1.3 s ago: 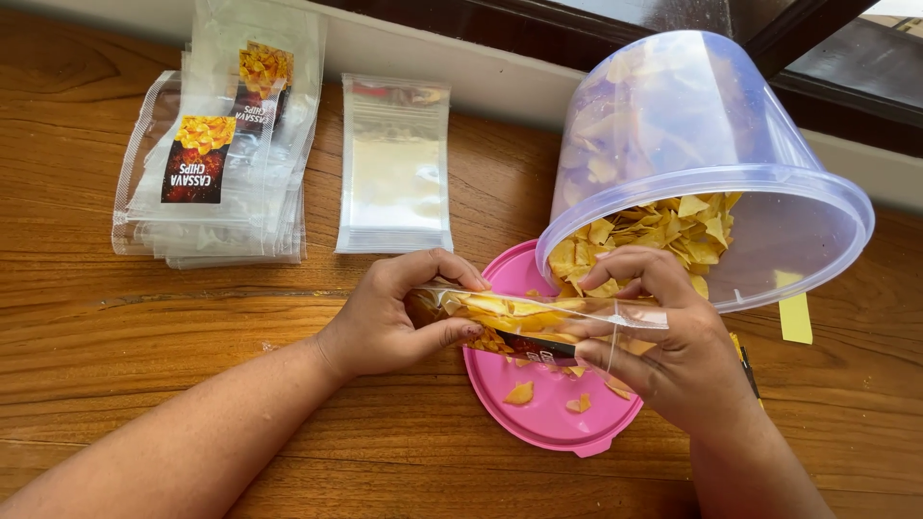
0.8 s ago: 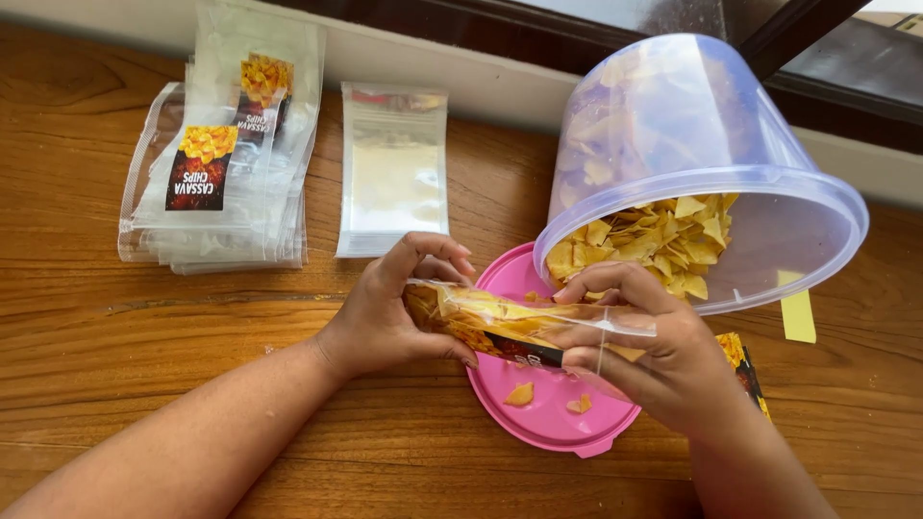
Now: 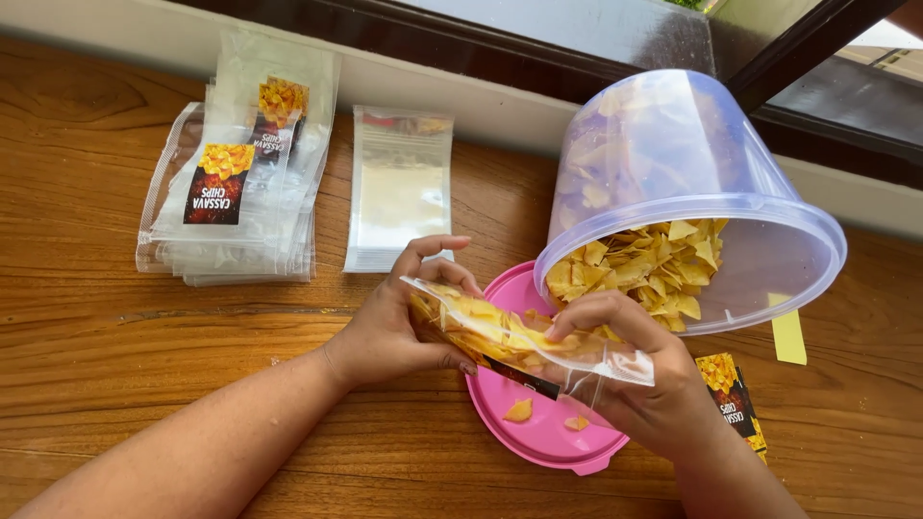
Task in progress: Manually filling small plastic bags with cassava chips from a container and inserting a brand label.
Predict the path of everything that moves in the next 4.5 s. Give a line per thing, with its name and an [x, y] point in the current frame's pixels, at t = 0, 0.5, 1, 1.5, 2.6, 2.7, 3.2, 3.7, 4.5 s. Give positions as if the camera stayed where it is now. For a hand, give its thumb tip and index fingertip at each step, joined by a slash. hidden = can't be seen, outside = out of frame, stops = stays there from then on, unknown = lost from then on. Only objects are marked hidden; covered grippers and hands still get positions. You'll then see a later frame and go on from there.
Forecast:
clear labeled bag of cassava chips: [525, 345] [527, 348] [520, 319] [514, 319] [511, 326] [510, 328] [545, 308] [559, 322] [547, 360]
left hand: [474, 369]/[464, 247] [480, 377]/[468, 266] [466, 344]/[451, 254] [469, 344]/[447, 256] [469, 357]/[444, 254] [473, 362]/[442, 252] [464, 309]/[436, 260] [447, 274]/[456, 272] [459, 321]/[484, 302]
right hand: [554, 380]/[557, 343] [538, 365]/[575, 348] [604, 375]/[543, 355] [564, 371]/[553, 378] [558, 392]/[548, 373] [560, 396]/[539, 366] [582, 357]/[581, 307] [584, 383]/[593, 319] [595, 427]/[598, 367]

